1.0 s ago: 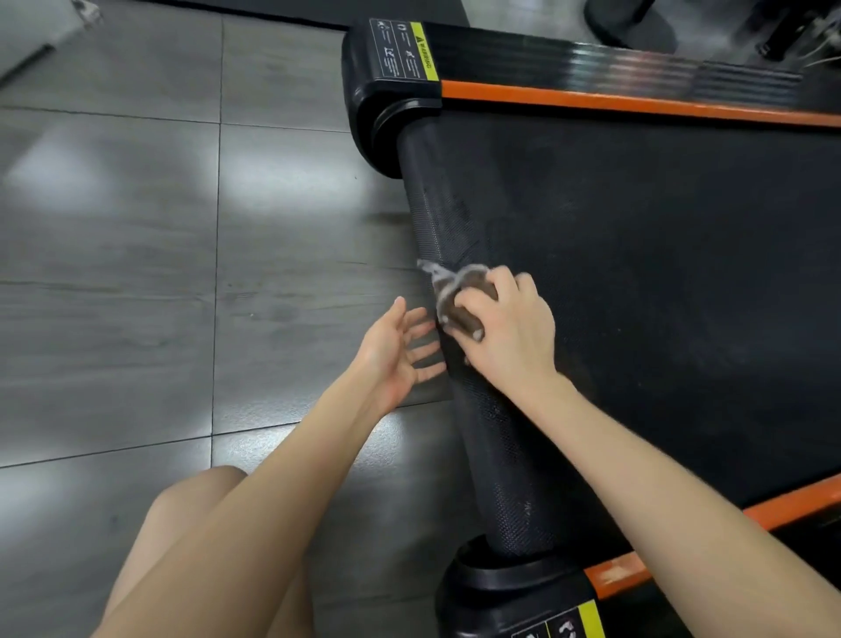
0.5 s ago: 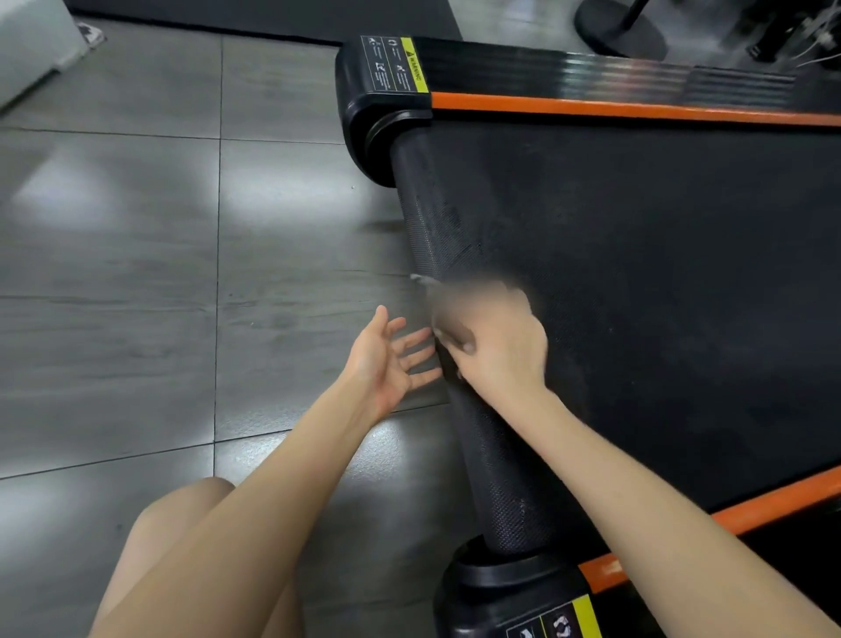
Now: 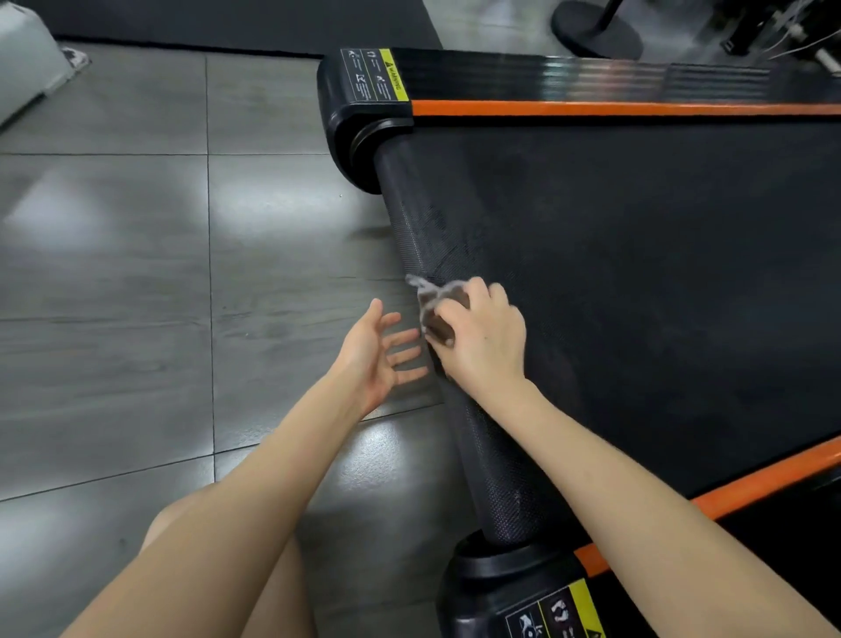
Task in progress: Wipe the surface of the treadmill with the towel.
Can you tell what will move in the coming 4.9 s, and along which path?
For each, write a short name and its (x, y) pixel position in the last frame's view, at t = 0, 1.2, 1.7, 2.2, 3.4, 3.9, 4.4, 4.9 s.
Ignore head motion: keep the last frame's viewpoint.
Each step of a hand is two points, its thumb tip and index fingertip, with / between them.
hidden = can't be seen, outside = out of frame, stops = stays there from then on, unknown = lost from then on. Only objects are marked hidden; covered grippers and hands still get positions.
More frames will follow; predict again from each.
brown towel with grey trim: (443, 313) (530, 483) (524, 474) (496, 333) (425, 156) (497, 174) (587, 420) (676, 315)
left hand: (382, 303)/(408, 315) (451, 269)/(435, 263) (448, 261)/(428, 258) (416, 276)/(409, 268) (453, 253)/(392, 204) (453, 249)/(394, 201) (495, 298)/(490, 244) (510, 321)/(514, 283)
right hand: (431, 338)/(444, 323) (502, 506)/(503, 483) (490, 496)/(502, 475) (467, 331)/(485, 318) (404, 143)/(416, 137) (480, 170)/(490, 164) (558, 422)/(563, 409) (663, 296)/(670, 293)

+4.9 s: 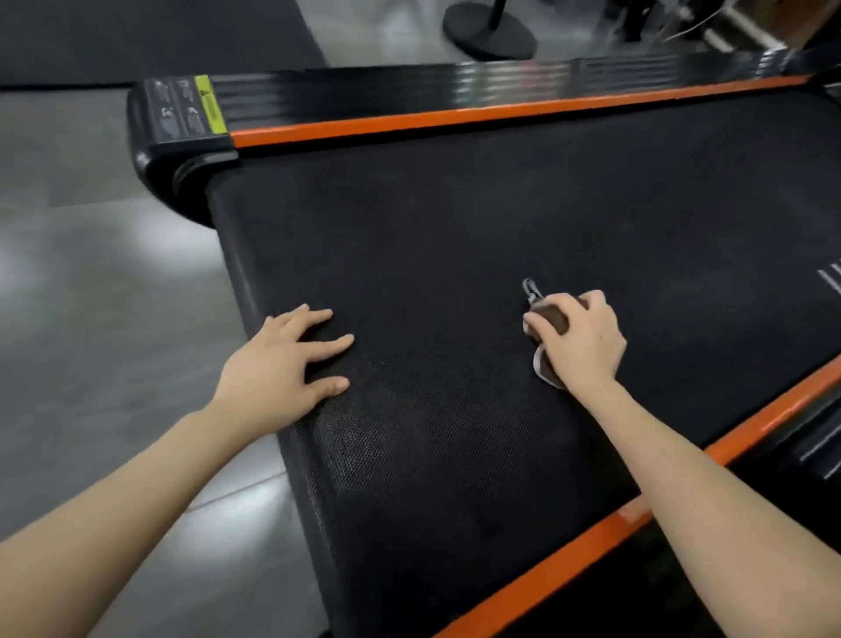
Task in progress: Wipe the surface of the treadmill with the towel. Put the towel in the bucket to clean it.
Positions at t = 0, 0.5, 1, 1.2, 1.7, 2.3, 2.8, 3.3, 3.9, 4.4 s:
brown towel with grey trim: (548, 332) (287, 398) hidden hidden hidden hidden hidden hidden hidden hidden
left hand: (351, 372)/(356, 326) (227, 367)/(217, 318) unknown
right hand: (531, 313)/(541, 307) (244, 373)/(275, 301) unknown

